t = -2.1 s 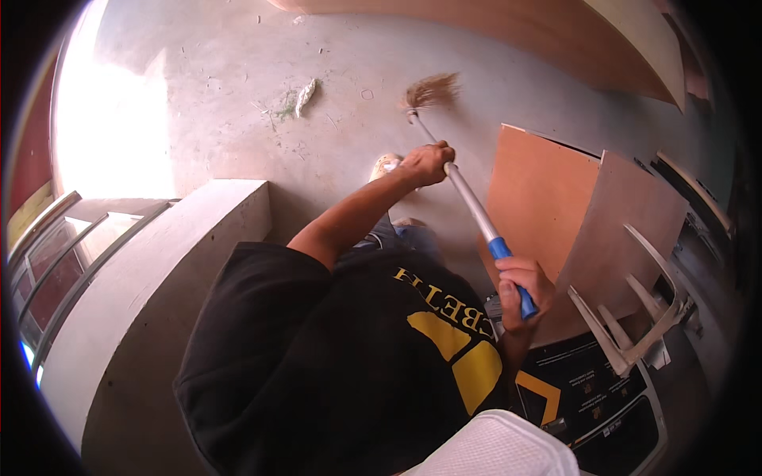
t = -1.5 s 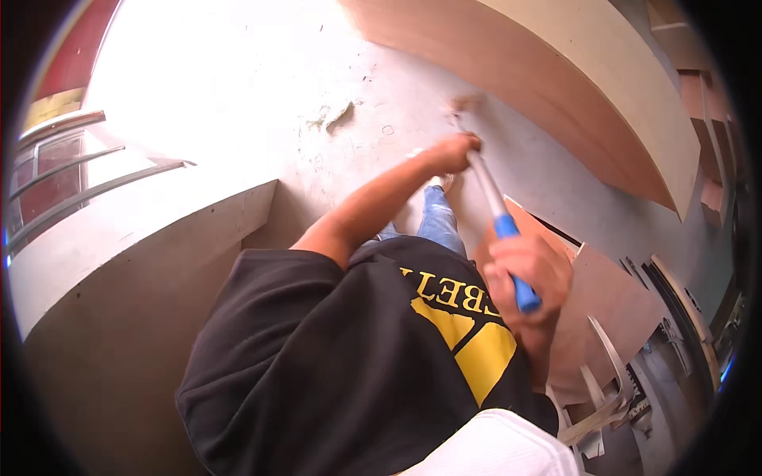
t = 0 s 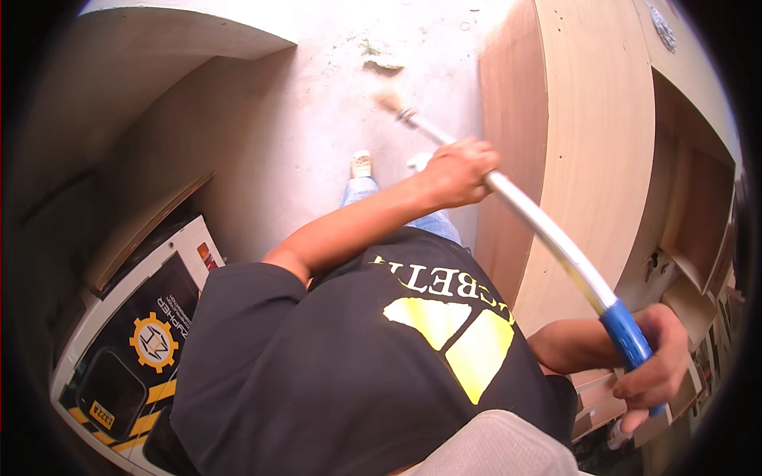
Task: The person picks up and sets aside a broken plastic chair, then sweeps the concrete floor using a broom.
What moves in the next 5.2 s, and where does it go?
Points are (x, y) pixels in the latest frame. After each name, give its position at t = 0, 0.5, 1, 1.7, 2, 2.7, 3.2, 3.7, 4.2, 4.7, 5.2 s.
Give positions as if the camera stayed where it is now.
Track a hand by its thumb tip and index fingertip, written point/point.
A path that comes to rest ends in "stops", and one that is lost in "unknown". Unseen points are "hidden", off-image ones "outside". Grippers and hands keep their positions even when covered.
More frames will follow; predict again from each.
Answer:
stick broom with silver and blue handle: (495, 181) (484, 114) (360, 179) (285, 177) (314, 134) (229, 159) (304, 68) (284, 128) (294, 103) (443, 38) (448, 86)
small crumpled white rag: (419, 161) (430, 125) (321, 197) (272, 202) (308, 162) (263, 185) (335, 100) (287, 161) (291, 146) (401, 79) (389, 119)
left hand: (500, 179)/(482, 172) (496, 108)/(486, 106) (385, 170)/(376, 170) (313, 170)/(310, 166) (337, 129)/(339, 120) (253, 142)/(243, 142) (372, 56)/(366, 47) (318, 119)/(314, 116) (344, 99)/(331, 103) (459, 52)/(450, 51) (449, 100)/(440, 99)
right hand: (618, 432)/(627, 397) (553, 235)/(567, 243) (413, 235)/(430, 234) (353, 245)/(378, 237) (289, 194)/(297, 189) (228, 206)/(235, 194) (233, 199)/(244, 193) (253, 185)/(261, 182) (321, 235)/(358, 208) (503, 101)/(536, 122) (514, 101)/(523, 111)

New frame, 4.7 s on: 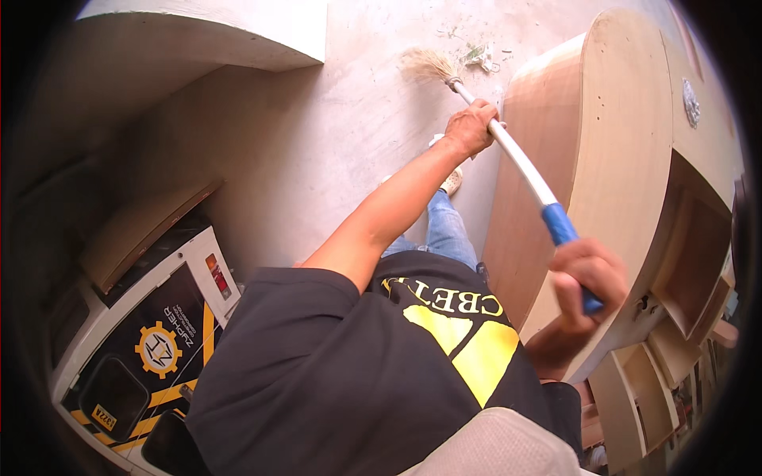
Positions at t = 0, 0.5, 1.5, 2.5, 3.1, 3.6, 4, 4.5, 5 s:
stick broom with silver and blue handle: (498, 131) (487, 170) outside outside hidden hidden hidden hidden hidden
small crumpled white rag: (437, 140) (417, 175) (367, 30) outside hidden hidden hidden hidden hidden
left hand: (498, 126)/(489, 122) (477, 166)/(467, 162) outside outside outside unknown
right hand: (550, 272)/(565, 279) (552, 240)/(556, 245) unknown

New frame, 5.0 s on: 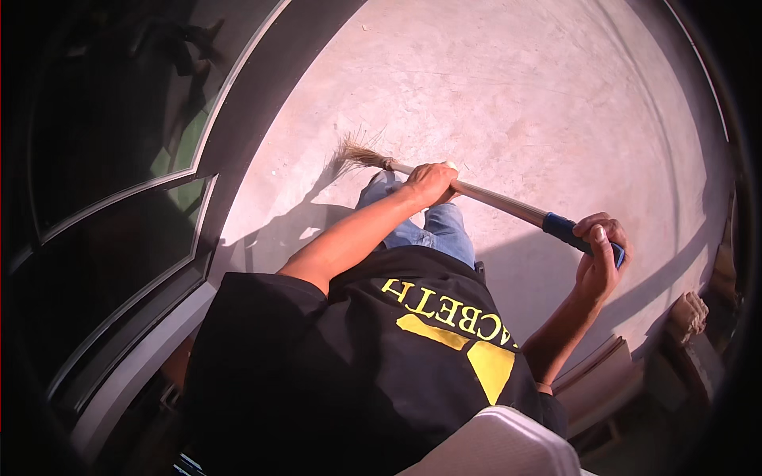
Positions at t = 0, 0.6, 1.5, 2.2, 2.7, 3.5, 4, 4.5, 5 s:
stick broom with silver and blue handle: (461, 187) (428, 29) outside outside outside (415, 46) (363, 60) (404, 25) (423, 147)
small crumpled white rag: (383, 139) (380, 68) outside outside outside (414, 45) (377, 114) (406, 70) (442, 102)
left hand: (457, 189)/(451, 184) (424, 34)/(423, 33) outside outside outside (416, 59)/(411, 62) (382, 67)/(378, 71) (440, 31)/(433, 32) (432, 145)/(425, 145)
right hand: (597, 228)/(588, 236) (484, 53)/(481, 45) outside outside outside outside/(498, 0) (424, 23)/(431, 20) unknown

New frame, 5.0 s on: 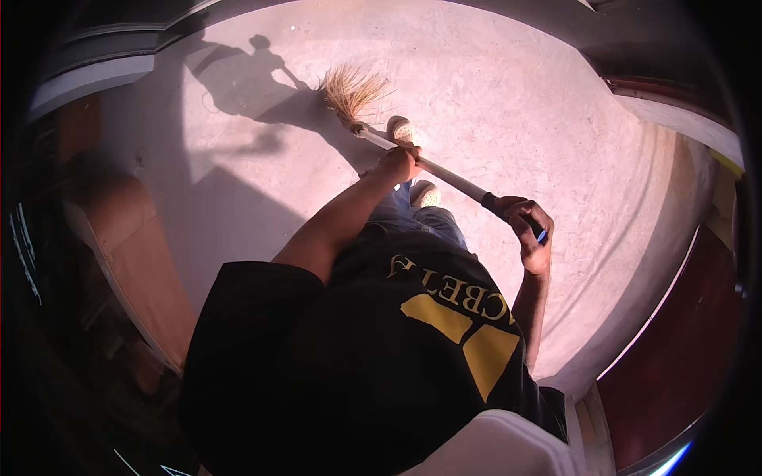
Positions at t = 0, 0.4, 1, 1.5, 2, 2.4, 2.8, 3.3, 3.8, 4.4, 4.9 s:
stick broom with silver and blue handle: (424, 164) (535, 230) (339, 188) (263, 117) (214, 72) (227, 58) (210, 61) (171, 63) (149, 67) (131, 66) (138, 103)
small crumpled white rag: (476, 157) (466, 198) (367, 146) (285, 112) (223, 102) (237, 99) (218, 97) (188, 95) (169, 95) (155, 91) (162, 127)
left hand: (426, 162)/(421, 156) (525, 223)/(519, 215) (358, 164)/(352, 162) (334, 91)/(330, 85) (264, 63)/(258, 61) (275, 55)/(268, 53) (246, 59)/(245, 54) (206, 55)/(205, 54) (178, 59)/(176, 57) (158, 51)/(154, 55) (169, 89)/(168, 90)
right hand: (518, 219)/(513, 215) (609, 382)/(601, 362) (365, 268)/(359, 261) (211, 291)/(230, 283) (181, 159)/(185, 154) (202, 77)/(203, 76) (192, 58)/(192, 59) (139, 58)/(142, 57) (122, 64)/(122, 63) (98, 63)/(99, 62) (111, 118)/(107, 117)

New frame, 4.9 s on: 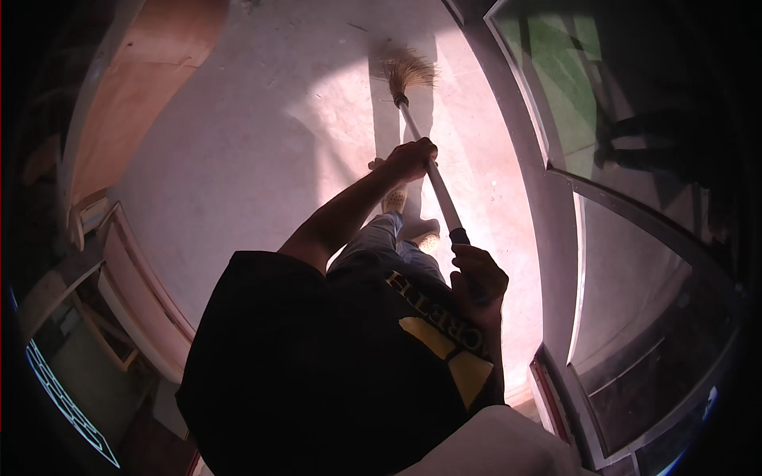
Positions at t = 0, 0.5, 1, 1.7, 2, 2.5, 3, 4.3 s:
stick broom with silver and blue handle: (433, 171) (472, 140) (501, 75) outside outside outside outside outside
small crumpled white rag: (376, 164) (400, 122) (425, 80) (429, 11) (395, 8) (410, 0) outside (321, 17)
left hand: (437, 165)/(434, 160) (467, 140)/(466, 134) (491, 87)/(486, 80) (485, 1)/outside outside outside (488, 1)/outside (399, 7)/(390, 4)
right hand: (462, 275)/(463, 261) (514, 234)/(515, 227) (560, 126)/(562, 119) (607, 13)/(606, 1) outside outside (643, 19)/(636, 21) (712, 184)/(680, 172)

